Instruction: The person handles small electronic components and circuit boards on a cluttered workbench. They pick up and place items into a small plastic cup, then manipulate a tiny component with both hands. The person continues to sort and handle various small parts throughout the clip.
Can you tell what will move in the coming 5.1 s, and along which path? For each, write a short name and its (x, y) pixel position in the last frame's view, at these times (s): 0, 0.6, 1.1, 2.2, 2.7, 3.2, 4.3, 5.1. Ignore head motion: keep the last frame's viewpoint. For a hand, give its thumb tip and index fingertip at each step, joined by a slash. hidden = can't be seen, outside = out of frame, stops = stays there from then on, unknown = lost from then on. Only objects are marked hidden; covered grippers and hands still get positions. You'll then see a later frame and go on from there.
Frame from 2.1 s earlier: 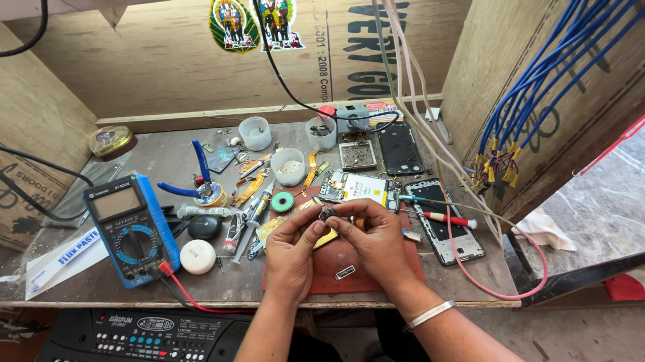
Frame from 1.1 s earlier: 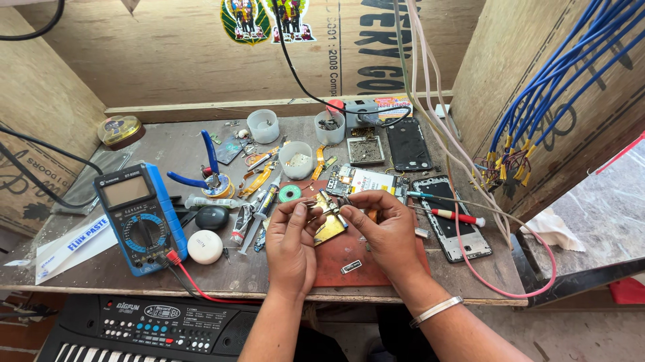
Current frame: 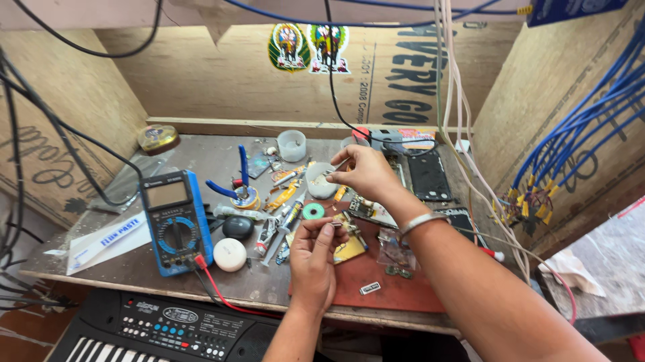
tiny silver connector: (336, 223) (318, 159) (314, 160) hidden hidden hidden hidden hidden
short orange flex cable: hidden hidden hidden (325, 181) (325, 181) (333, 167) (320, 174) (324, 178)
left hand: (328, 227)/(330, 221) (318, 160)/(318, 161) (314, 150)/(315, 149) (305, 159)/(313, 155) (318, 165)/(306, 159) (324, 195)/(319, 161) (326, 198)/(319, 162) (328, 198)/(325, 163)
right hand: (322, 178)/(330, 163) (330, 172)/(329, 163) (329, 171)/(330, 164) (328, 166)/(330, 160) (352, 151)/(338, 144) (348, 154)/(341, 139) (332, 182)/(332, 179) (334, 190)/(330, 187)

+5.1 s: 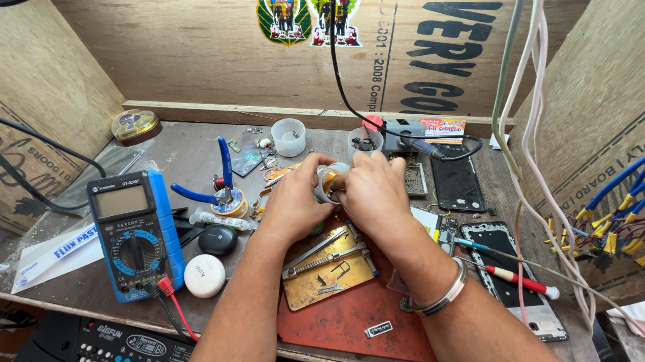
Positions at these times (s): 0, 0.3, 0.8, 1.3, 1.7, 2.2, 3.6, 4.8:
right hand: (340, 197)/(336, 192) (334, 199)/(336, 192) (338, 195)/(341, 191) (344, 203)/(344, 194) (348, 213)/(347, 195) (346, 212)/(345, 199) (351, 185)/(347, 177) (337, 200)/(344, 192)

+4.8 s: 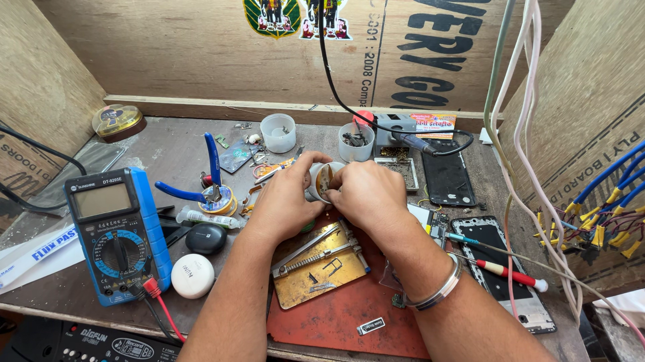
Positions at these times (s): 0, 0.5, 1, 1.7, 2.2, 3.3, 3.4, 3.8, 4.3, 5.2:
tiny dark circuit board: hidden hidden hidden (321, 183) (328, 166) (325, 158) (325, 158) (325, 163) (326, 157) (314, 172)
short orange flex cable: (324, 177) (319, 175) (318, 172) (309, 175) (321, 177) stops
left hand: (322, 206)/(325, 161) (319, 203)/(320, 159) (320, 205)/(314, 158) (321, 201)/(306, 156) (305, 178)/(297, 141) (322, 164)/(317, 151) (322, 164)/(317, 154) (304, 150)/(304, 150) (265, 144)/(269, 148) (273, 146)/(273, 149)
right hand: (330, 196)/(337, 188) (328, 191)/(330, 189) (336, 201)/(321, 190) (322, 192)/(312, 174) (329, 172)/(331, 158) (328, 165)/(329, 157) (327, 165)/(328, 157) (327, 168)/(328, 158) (332, 157)/(327, 149) (318, 171)/(319, 157)

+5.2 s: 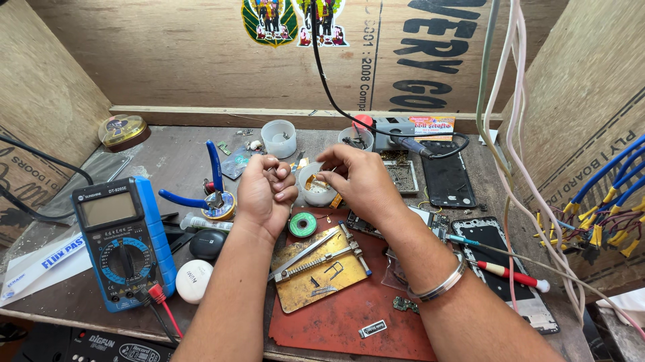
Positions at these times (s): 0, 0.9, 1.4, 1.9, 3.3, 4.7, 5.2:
tiny dark circuit board: (315, 177) (322, 164) stops
left hand: (274, 152)/(275, 156) (321, 169)/(320, 157) (318, 174)/(317, 167) (316, 172)/(315, 160) (322, 174)/(317, 166) stops
right hand: (320, 176)/(320, 162) (328, 165)/(326, 160) (329, 166)/(326, 162) (331, 166)/(328, 161) (328, 162)/(327, 157) (329, 163)/(326, 158) (332, 162)/(331, 155)

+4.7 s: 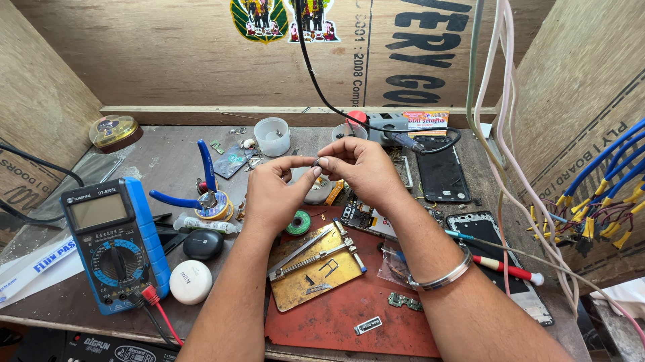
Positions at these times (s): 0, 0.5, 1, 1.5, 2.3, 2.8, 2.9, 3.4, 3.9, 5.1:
left hand: (314, 171)/(310, 163) (317, 171)/(313, 166) (313, 166)/(311, 166) (314, 171)/(311, 168) (310, 172)/(306, 167) (312, 165)/(314, 162) (312, 163)/(316, 161) (310, 162)/(311, 161) (308, 157)/(313, 156) (310, 163)/(313, 159)
right hand: (322, 161)/(320, 156) (326, 160)/(325, 152) (321, 164)/(321, 157) (321, 162)/(315, 143) (322, 161)/(327, 144) (318, 166)/(320, 144) (319, 166)/(321, 143) (319, 162)/(316, 153) (323, 159)/(318, 153) (319, 159)/(316, 158)

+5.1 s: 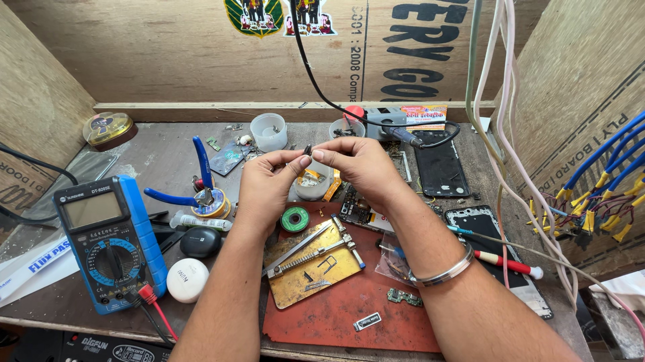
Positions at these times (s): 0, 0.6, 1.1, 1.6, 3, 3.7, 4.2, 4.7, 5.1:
left hand: (308, 158)/(311, 154) (309, 162)/(307, 154) (318, 165)/(308, 161) (270, 145)/(300, 140) (293, 164)/(304, 146) (329, 175)/(334, 169) (455, 296)/(455, 277) (397, 283)/(395, 263) (380, 262)/(366, 230)
right hand: (316, 154)/(313, 153) (318, 159)/(316, 155) (318, 151)/(324, 160) (347, 119)/(344, 143) (333, 145)/(313, 144) (433, 272)/(412, 263) (473, 326)/(460, 309) (484, 292)/(460, 281) (388, 204)/(370, 198)

